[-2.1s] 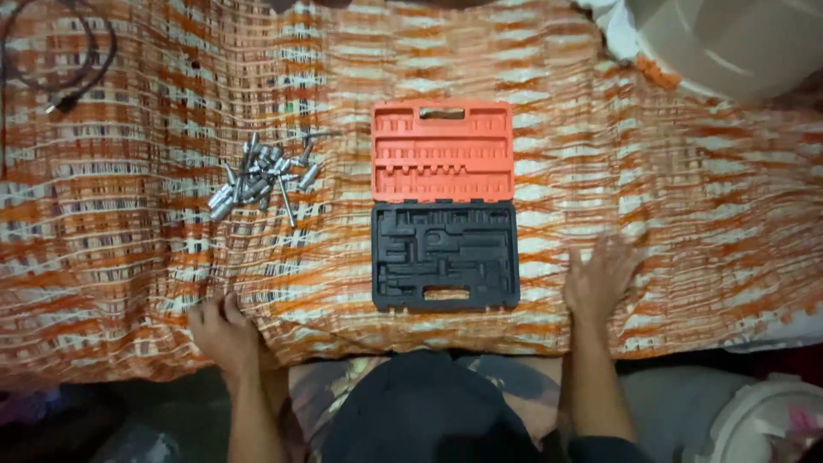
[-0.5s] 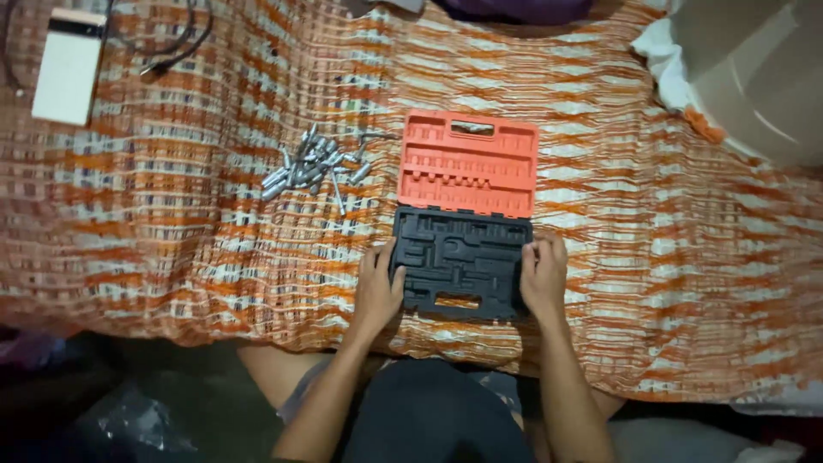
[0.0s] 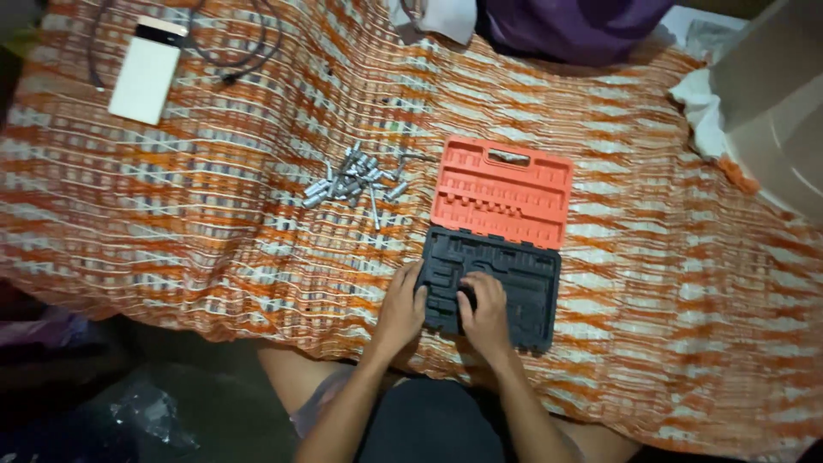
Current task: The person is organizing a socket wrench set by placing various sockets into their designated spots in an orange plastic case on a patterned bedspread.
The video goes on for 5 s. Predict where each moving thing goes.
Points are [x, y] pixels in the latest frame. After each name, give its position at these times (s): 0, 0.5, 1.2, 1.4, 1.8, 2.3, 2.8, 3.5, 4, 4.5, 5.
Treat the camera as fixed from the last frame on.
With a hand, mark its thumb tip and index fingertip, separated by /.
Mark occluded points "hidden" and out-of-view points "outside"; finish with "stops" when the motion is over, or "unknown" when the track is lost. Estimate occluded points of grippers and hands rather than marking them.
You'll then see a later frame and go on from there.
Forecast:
large chrome deep socket: [315, 201] [315, 201] [310, 198] [306, 216] [464, 288] [498, 302] [484, 287] [453, 271] [436, 263] [448, 204] [438, 203]
left hand: [423, 289]/[418, 259] [316, 201]/[310, 189] [312, 211]/[303, 205] [317, 217]/[296, 202] [450, 278]/[452, 246] [482, 303]/[484, 273] [471, 296]/[471, 279] [466, 292]/[477, 282] [427, 266]/[428, 256] [441, 205]/[436, 183] [428, 209]/[425, 196]
right hand: [460, 295]/[463, 284] [475, 275]/[484, 264] [472, 280]/[478, 272] [475, 279]/[481, 272] [453, 311]/[469, 267] [497, 301]/[515, 273] [488, 303]/[513, 272] [472, 324]/[494, 287] [446, 298]/[446, 256] [442, 218]/[446, 191] [433, 215]/[442, 189]

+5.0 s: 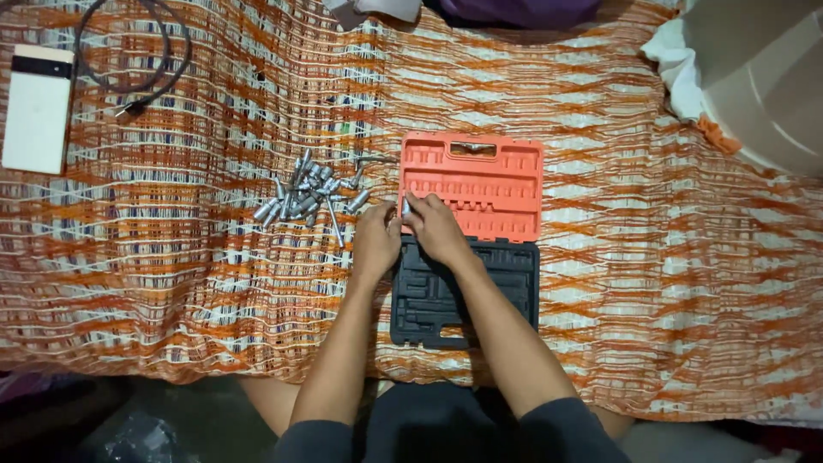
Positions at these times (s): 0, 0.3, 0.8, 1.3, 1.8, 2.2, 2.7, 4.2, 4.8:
chrome deep socket: [358, 201] [358, 201] [358, 201] [372, 221] [386, 241] [421, 281] [446, 310] [442, 278] [420, 227]
left hand: [396, 217]/[391, 203] [400, 215]/[396, 213] [402, 232]/[397, 217] [361, 228]/[365, 208] [383, 243]/[383, 228] [410, 278]/[420, 264] [430, 300]/[442, 288] [435, 293]/[434, 285] [401, 249]/[393, 233]
right hand: [403, 221]/[409, 192] [401, 215]/[412, 191] [405, 220]/[421, 198] [419, 234]/[426, 216] [445, 252]/[451, 247] [456, 275]/[462, 253] [484, 299]/[471, 289] [444, 276]/[450, 257] [419, 222]/[422, 214]

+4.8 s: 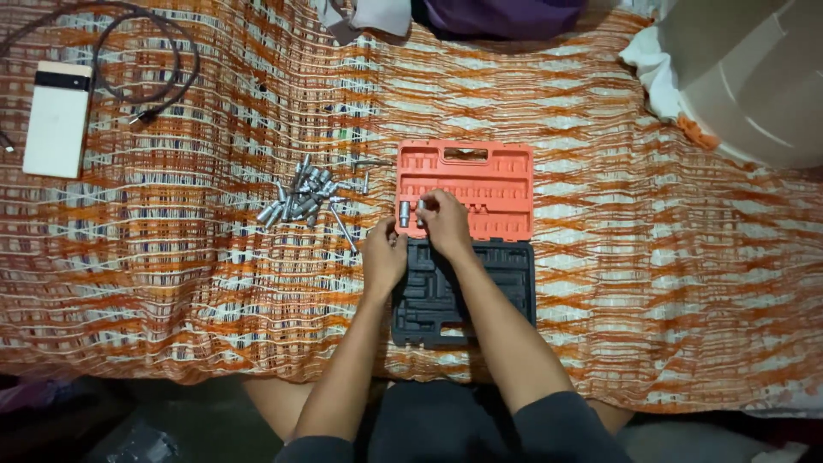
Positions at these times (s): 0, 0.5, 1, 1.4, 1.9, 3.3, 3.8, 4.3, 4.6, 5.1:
darker steel deep socket: hidden hidden hidden hidden hidden [301, 200] [412, 220] [440, 263] [441, 258] [450, 249]
left hand: [403, 236]/[395, 221] [401, 213]/[394, 207] [406, 215]/[397, 211] [411, 223]/[402, 213] [354, 264]/[346, 244] [268, 262]/[262, 252] [362, 255]/[357, 242] [431, 257]/[434, 246] stops
right hand: [419, 210]/[422, 202] [417, 211]/[424, 200] [419, 212]/[434, 206] [421, 213]/[434, 211] [385, 201]/[386, 185] [296, 206]/[293, 199] [422, 222]/[422, 213] [446, 277]/[449, 268] [446, 277]/[452, 248] [450, 265]/[457, 233]

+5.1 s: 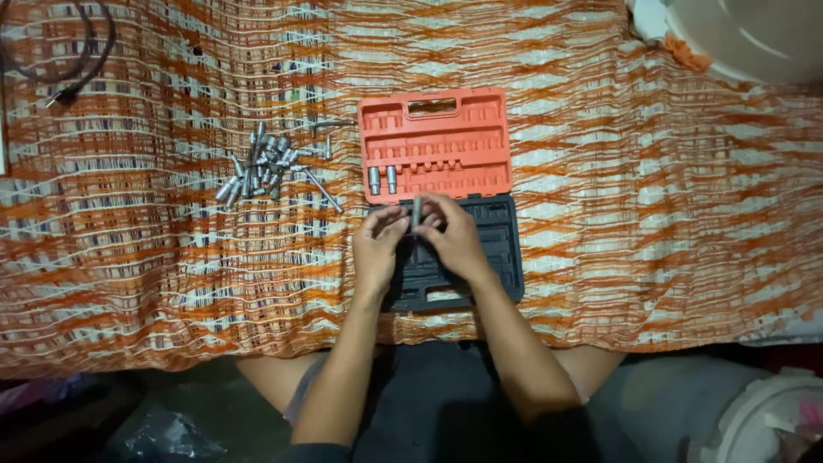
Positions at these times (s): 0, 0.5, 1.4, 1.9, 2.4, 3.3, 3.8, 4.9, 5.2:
darker steel deep socket: [417, 213] [410, 178] [409, 177] [427, 171] [424, 177] stops
chrome deep socket: [226, 189] [226, 189] [226, 189] [226, 189] [226, 189] [226, 189] [226, 189] [267, 226] [360, 220]
left hand: [403, 222]/[401, 212] [377, 209]/[371, 199] [379, 202]/[368, 186] [384, 202]/[370, 181] [387, 202]/[370, 183] [373, 191]/[374, 188] [343, 206]/[340, 193] [274, 229]/[261, 215] [351, 222]/[348, 205]
right hand: [418, 230]/[422, 196] [416, 197]/[414, 166] [407, 177]/[417, 166] [434, 170]/[431, 160] [428, 177]/[429, 163] [439, 160]/[441, 169] [433, 177]/[445, 176] [438, 191]/[442, 187] [439, 196]/[444, 187]

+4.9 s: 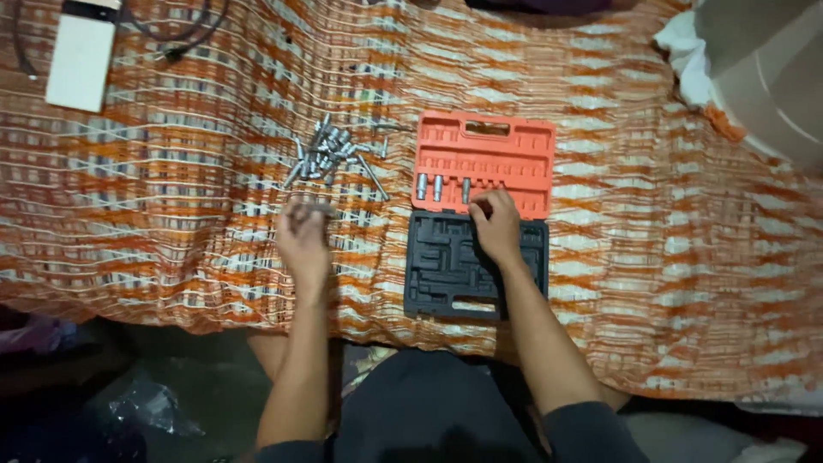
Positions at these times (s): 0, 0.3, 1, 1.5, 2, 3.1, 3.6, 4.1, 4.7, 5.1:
chrome deep socket: [315, 210] [404, 219] [461, 229] [470, 214] [460, 183] [451, 188] stops
left hand: [317, 214]/[307, 199] [393, 220]/[390, 204] [453, 244]/[443, 212] [445, 233]/[439, 214] [408, 206]/[405, 194] [422, 198]/[415, 193] [420, 200]/[411, 196] [426, 218]/[415, 197] [314, 186]/[301, 176] [301, 186]/[288, 183]
right hand: [472, 206]/[476, 203] [474, 211]/[480, 203] [465, 235]/[465, 214] [472, 218]/[479, 203] [460, 188]/[459, 177] [449, 192]/[464, 184] [454, 188]/[457, 186] [462, 189]/[466, 184] [457, 203]/[462, 198] [464, 204]/[466, 202]

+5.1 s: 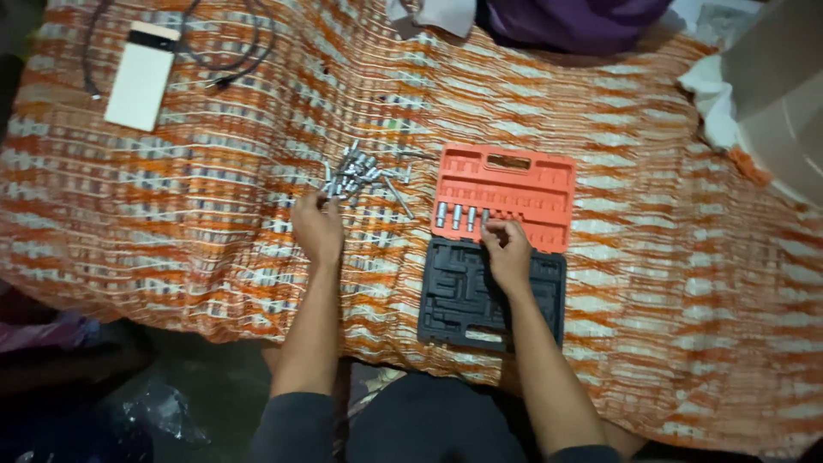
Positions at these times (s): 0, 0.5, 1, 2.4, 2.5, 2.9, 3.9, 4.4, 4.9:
slim chrome deep socket: [323, 199] [398, 216] [503, 251] [497, 223] [495, 221] [493, 224] [490, 224] [494, 223] [496, 219]
left hand: [334, 201]/[323, 198] [390, 214]/[389, 207] [486, 252]/[489, 228] [426, 238]/[421, 225] [423, 236]/[418, 222] [429, 233]/[423, 221] [430, 224]/[428, 218] [431, 227]/[428, 215] [331, 204]/[328, 194]
right hand: [485, 230]/[488, 229] [505, 248]/[507, 243] [519, 266]/[520, 246] [493, 235]/[500, 211] [492, 234]/[498, 208] [492, 232]/[494, 211] [491, 221]/[513, 218] [496, 217]/[507, 222] [493, 221]/[501, 223]

